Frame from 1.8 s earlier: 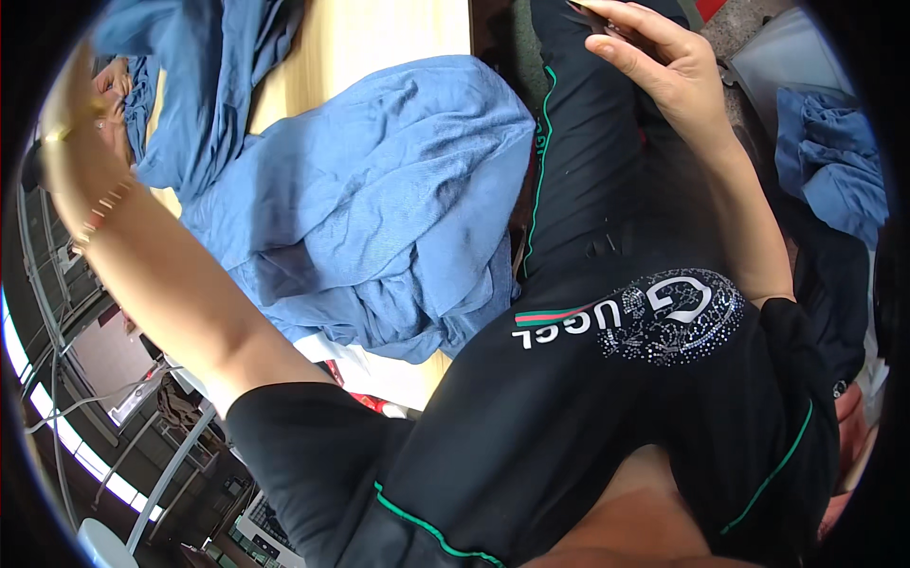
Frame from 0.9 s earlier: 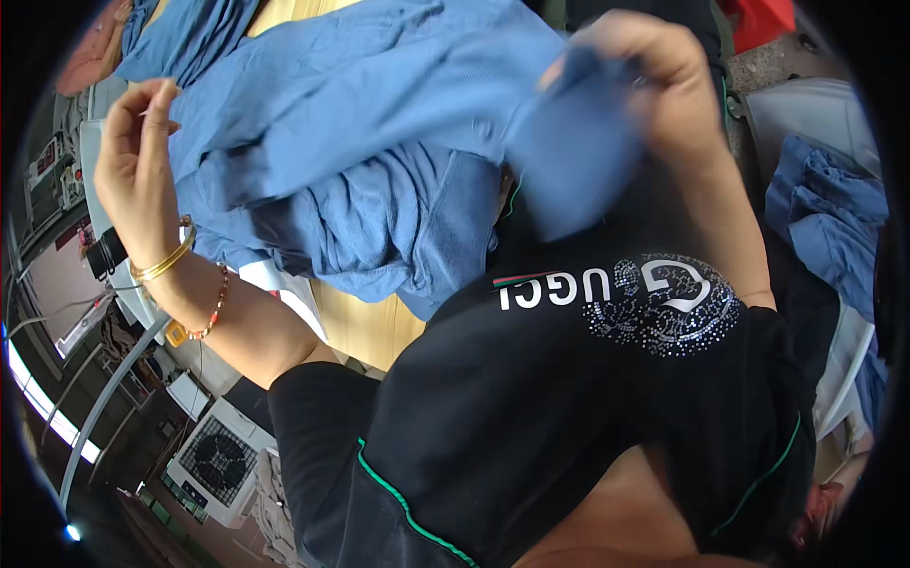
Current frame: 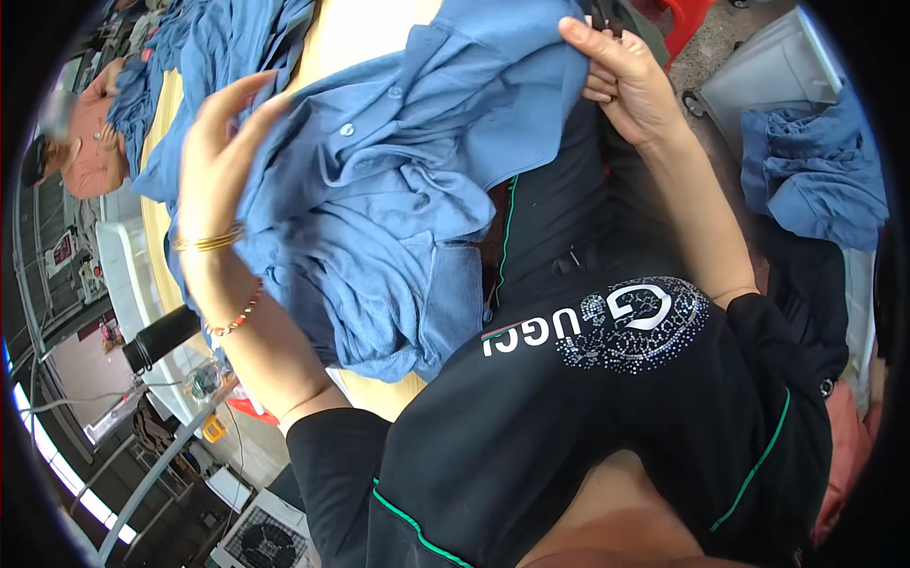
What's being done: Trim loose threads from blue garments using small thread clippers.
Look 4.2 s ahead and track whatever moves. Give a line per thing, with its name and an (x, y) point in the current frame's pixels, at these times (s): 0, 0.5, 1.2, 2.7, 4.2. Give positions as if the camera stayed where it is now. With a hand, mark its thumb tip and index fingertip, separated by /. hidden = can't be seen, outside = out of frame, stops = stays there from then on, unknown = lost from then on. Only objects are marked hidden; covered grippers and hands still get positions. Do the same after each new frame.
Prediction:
small black thread clippers: (603, 17) (603, 34) (465, 81) (476, 84) (416, 101)
blue button-up shirt: (384, 121) (405, 118) (407, 141) (394, 143) (381, 149)
left hand: (277, 102)/(267, 83) (419, 70)/(432, 63) (421, 75)/(424, 45) (410, 135)/(398, 109) (377, 97)/(391, 99)
right hand: (575, 29)/(601, 56) (566, 46)/(556, 33) (473, 80)/(457, 49) (469, 91)/(456, 55) (423, 114)/(408, 91)

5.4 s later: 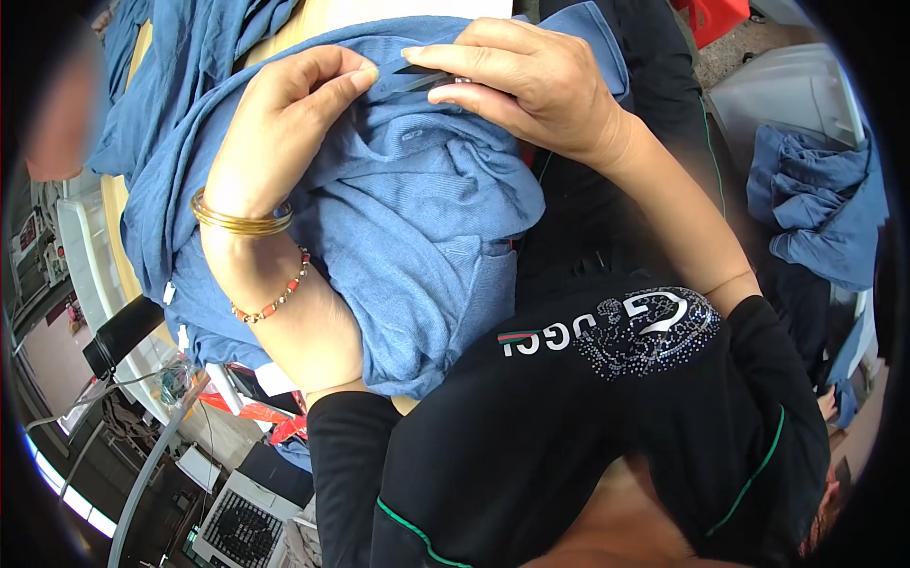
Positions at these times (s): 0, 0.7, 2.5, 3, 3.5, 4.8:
small black thread clippers: (429, 80) (453, 47) hidden hidden (690, 223) (598, 73)
blue button-up shirt: (384, 135) (393, 142) (401, 103) (362, 77) (421, 177) (432, 170)
left hand: (366, 74)/(367, 84) (391, 108)/(388, 73) (151, 129)/(153, 114) (265, 96)/(250, 67) (279, 307)/(281, 268) (472, 66)/(454, 56)
right hand: (442, 92)/(418, 49) (467, 52)/(453, 21) outside unknown

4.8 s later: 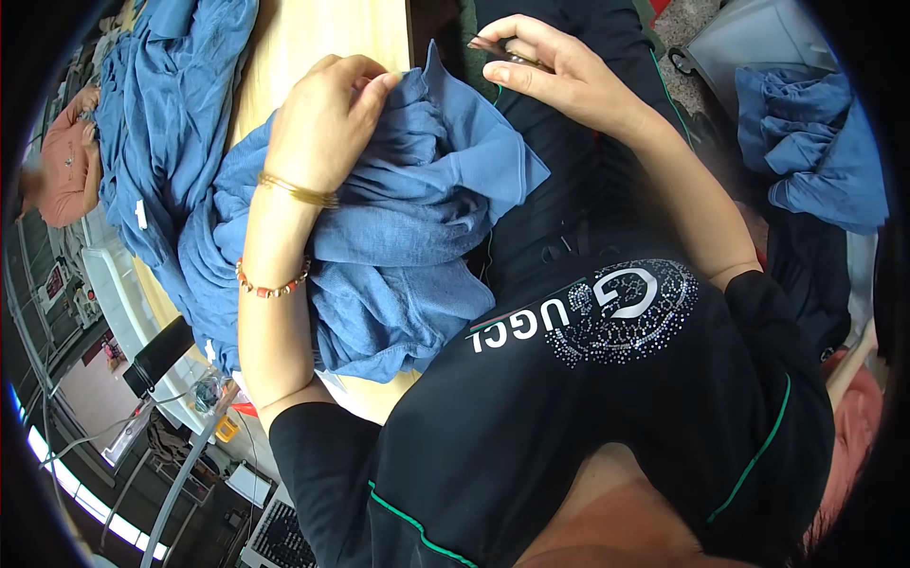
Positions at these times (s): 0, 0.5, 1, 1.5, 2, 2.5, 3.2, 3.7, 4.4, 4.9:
small black thread clippers: (505, 54) (445, 77) (398, 75) (405, 62) (400, 107) (376, 101) (375, 94) (329, 112) (315, 130) (311, 134)
blue button-up shirt: (377, 177) (366, 150) (344, 157) (347, 177) (353, 189) (337, 183) (349, 184) (311, 199) (281, 225) (284, 225)
left hand: (390, 82)/(376, 76) (360, 70)/(370, 65) (348, 71)/(362, 61) (355, 85)/(371, 86) (347, 117)/(349, 116) (335, 96)/(349, 92) (324, 127)/(322, 120) (284, 108)/(291, 95) (273, 139)/(273, 107) (273, 139)/(272, 108)
right hand: (491, 67)/(473, 42) (458, 90)/(426, 56) (421, 80)/(387, 55) (419, 78)/(391, 44) (417, 118)/(382, 94) (392, 108)/(363, 82) (387, 105)/(357, 83) (354, 119)/(311, 101) (336, 137)/(305, 117) (332, 138)/(301, 121)

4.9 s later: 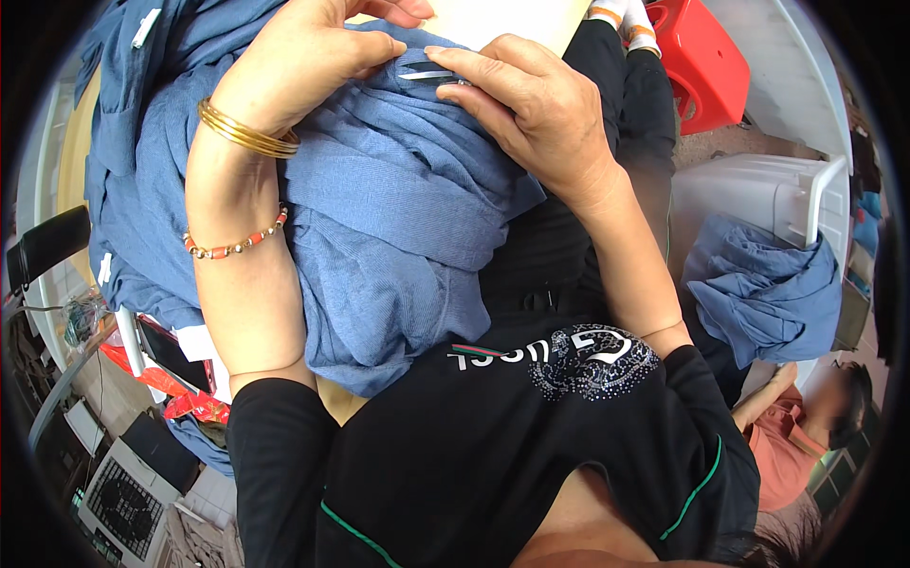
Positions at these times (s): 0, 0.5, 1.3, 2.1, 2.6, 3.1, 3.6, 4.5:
small black thread clippers: (434, 74) (439, 78) (687, 127) (506, 253) (548, 246) (598, 238) (577, 186) (502, 105)
blue button-up shirt: (384, 149) (392, 150) hidden outside stops
blue button-up shirt: (391, 312) (391, 312) (391, 312) (361, 247) (356, 48) (397, 166) (435, 170) (433, 172)
right hand: (449, 94)/(441, 54) (457, 96)/(448, 58) (676, 134)/(683, 110) (474, 285)/(485, 264) (790, 100)/(765, 74) (585, 259)/(575, 238) (559, 207)/(549, 156) (519, 122)/(519, 83)

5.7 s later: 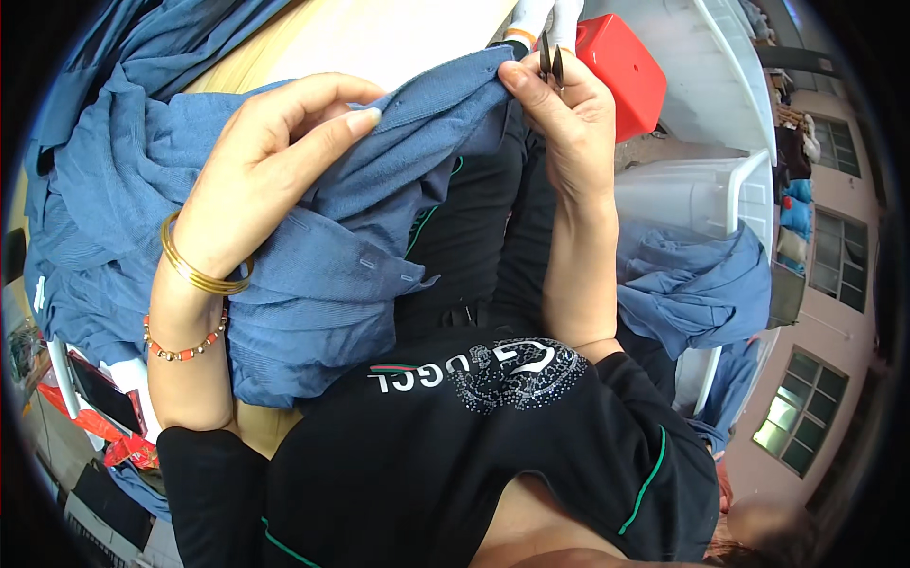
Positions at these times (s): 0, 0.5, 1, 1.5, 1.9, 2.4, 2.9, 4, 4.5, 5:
small black thread clippers: (550, 62) (527, 71) (420, 115) (433, 105) (501, 77) (408, 112) (354, 127) (493, 103) (531, 169) (533, 159)
blue button-up shirt: (363, 170) (353, 168) (345, 175) (345, 183) (339, 152) (308, 168) (293, 182) (326, 145) outside hidden
left hand: (369, 128)/(377, 106) (363, 109)/(372, 118) (361, 110)/(385, 110) (362, 116)/(381, 115) (312, 129)/(326, 111) (305, 121)/(333, 128) (299, 118)/(318, 131) (310, 197)/(320, 118) outside (414, 48)/(458, 20)
right hand: (507, 72)/(510, 75) (485, 79)/(488, 62) (416, 140)/(408, 87) (401, 136)/(395, 99) (449, 88)/(456, 90) (390, 136)/(391, 79) (371, 148)/(360, 101) (490, 131)/(484, 103) (531, 176)/(526, 165) (533, 166)/(529, 151)

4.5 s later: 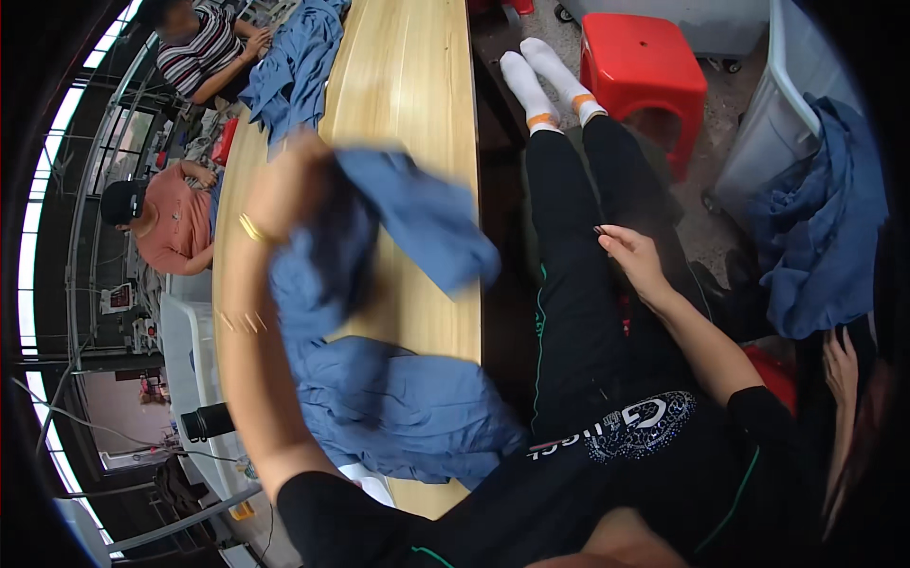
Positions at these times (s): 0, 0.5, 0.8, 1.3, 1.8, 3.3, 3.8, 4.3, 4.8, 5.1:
small black thread clippers: (603, 233) (596, 225) (593, 242) (593, 245) (593, 247) (605, 226) (542, 228) (466, 227) (454, 229) (466, 211)
blue button-up shirt: (405, 405) (405, 405) (405, 405) (318, 320) (429, 265) (486, 281) (479, 276) (456, 292) stops
left hand: (308, 167)/(321, 140) (422, 249)/(432, 210) (462, 394)/(450, 357) (227, 335)/(241, 309) (422, 315)/(410, 287) (454, 224)/(438, 214) (439, 226)/(442, 222) stops
right hand: (603, 240)/(599, 232) (598, 233)/(591, 220) (597, 250)/(588, 236) (596, 256)/(586, 238) (595, 257)/(586, 242) (605, 233)/(591, 225) (543, 241)/(526, 215) (474, 237)/(454, 215) (469, 235)/(451, 219) (468, 231)/(456, 210)

